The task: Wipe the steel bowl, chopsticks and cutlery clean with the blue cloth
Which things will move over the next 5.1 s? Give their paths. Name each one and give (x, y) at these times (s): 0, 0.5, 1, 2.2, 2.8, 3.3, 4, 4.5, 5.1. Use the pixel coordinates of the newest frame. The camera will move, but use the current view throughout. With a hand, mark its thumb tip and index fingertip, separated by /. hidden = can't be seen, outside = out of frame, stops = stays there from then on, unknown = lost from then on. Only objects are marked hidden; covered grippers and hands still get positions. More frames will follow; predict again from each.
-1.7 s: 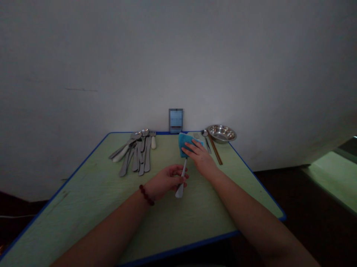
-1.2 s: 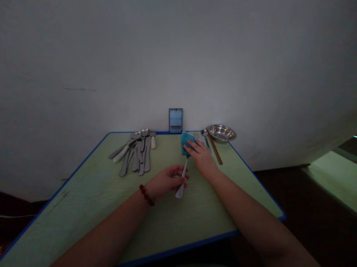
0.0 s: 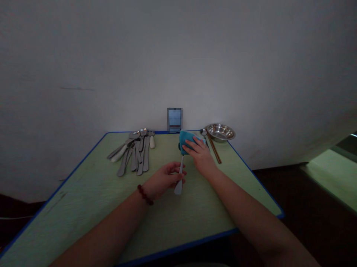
left hand: (185, 176)/(184, 169) (186, 178)/(185, 170) (186, 178)/(185, 171) (187, 177)/(185, 170) (187, 178)/(186, 171) (186, 176)/(186, 168) (180, 171)/(183, 172) stops
right hand: (193, 153)/(182, 147) (193, 153)/(182, 148) (195, 153)/(184, 145) (192, 155)/(180, 148) (195, 154)/(182, 145) (198, 153)/(187, 141) (197, 150)/(192, 137) stops

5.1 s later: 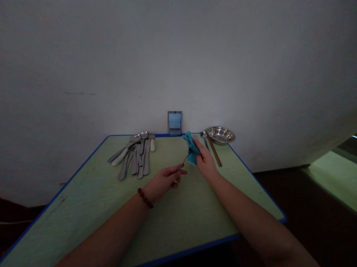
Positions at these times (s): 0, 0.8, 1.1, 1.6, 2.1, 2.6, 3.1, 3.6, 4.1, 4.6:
right hand: (199, 155)/(193, 139) (196, 156)/(184, 150) (195, 156)/(183, 151) (199, 155)/(187, 145) (200, 154)/(191, 142) (200, 154)/(190, 142) (197, 156)/(185, 148) (195, 158)/(183, 151) (199, 156)/(187, 147) (200, 153)/(191, 143)

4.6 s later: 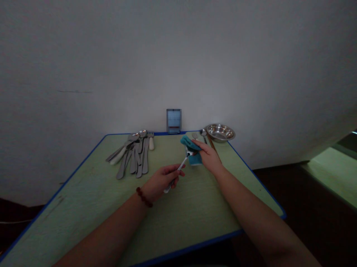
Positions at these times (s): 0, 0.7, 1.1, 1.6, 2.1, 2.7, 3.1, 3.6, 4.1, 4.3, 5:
blue cloth: (192, 149) (191, 150) (190, 147) (189, 145) (188, 143) (190, 145) (191, 148) (190, 151) (190, 151) (190, 150) (189, 141)
left hand: (182, 173)/(185, 169) (181, 171)/(183, 167) (180, 169)/(183, 163) (179, 167)/(181, 161) (179, 168)/(183, 162) (180, 170)/(184, 164) (180, 170)/(184, 163) (181, 170)/(183, 162) (182, 170)/(182, 161) (182, 169)/(181, 161) (182, 170)/(178, 164)

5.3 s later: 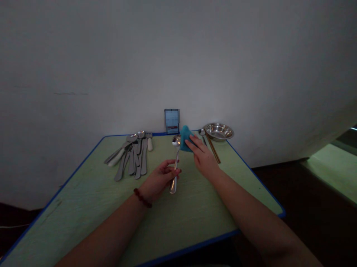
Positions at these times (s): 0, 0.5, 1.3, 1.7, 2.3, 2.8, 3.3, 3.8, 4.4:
steel soup spoon: (176, 164) (179, 168) (180, 169) (181, 170) (180, 169) (181, 169) (181, 168) (178, 166) (177, 164)
blue cloth: (187, 139) (187, 144) (186, 143) (188, 141) (188, 142) (188, 142) (189, 149) (185, 153) (185, 154)
left hand: (181, 171)/(178, 163) (183, 173)/(182, 164) (184, 176)/(183, 168) (185, 176)/(184, 168) (184, 175)/(184, 166) (185, 176)/(184, 167) (184, 176)/(184, 166) (183, 173)/(179, 173) (181, 169)/(178, 172)
right hand: (195, 152)/(184, 141) (190, 156)/(178, 153) (195, 154)/(180, 148) (197, 153)/(183, 144) (196, 152)/(183, 147) (197, 153)/(183, 146) (195, 150)/(192, 136) (190, 154)/(188, 143) (189, 155)/(187, 145)

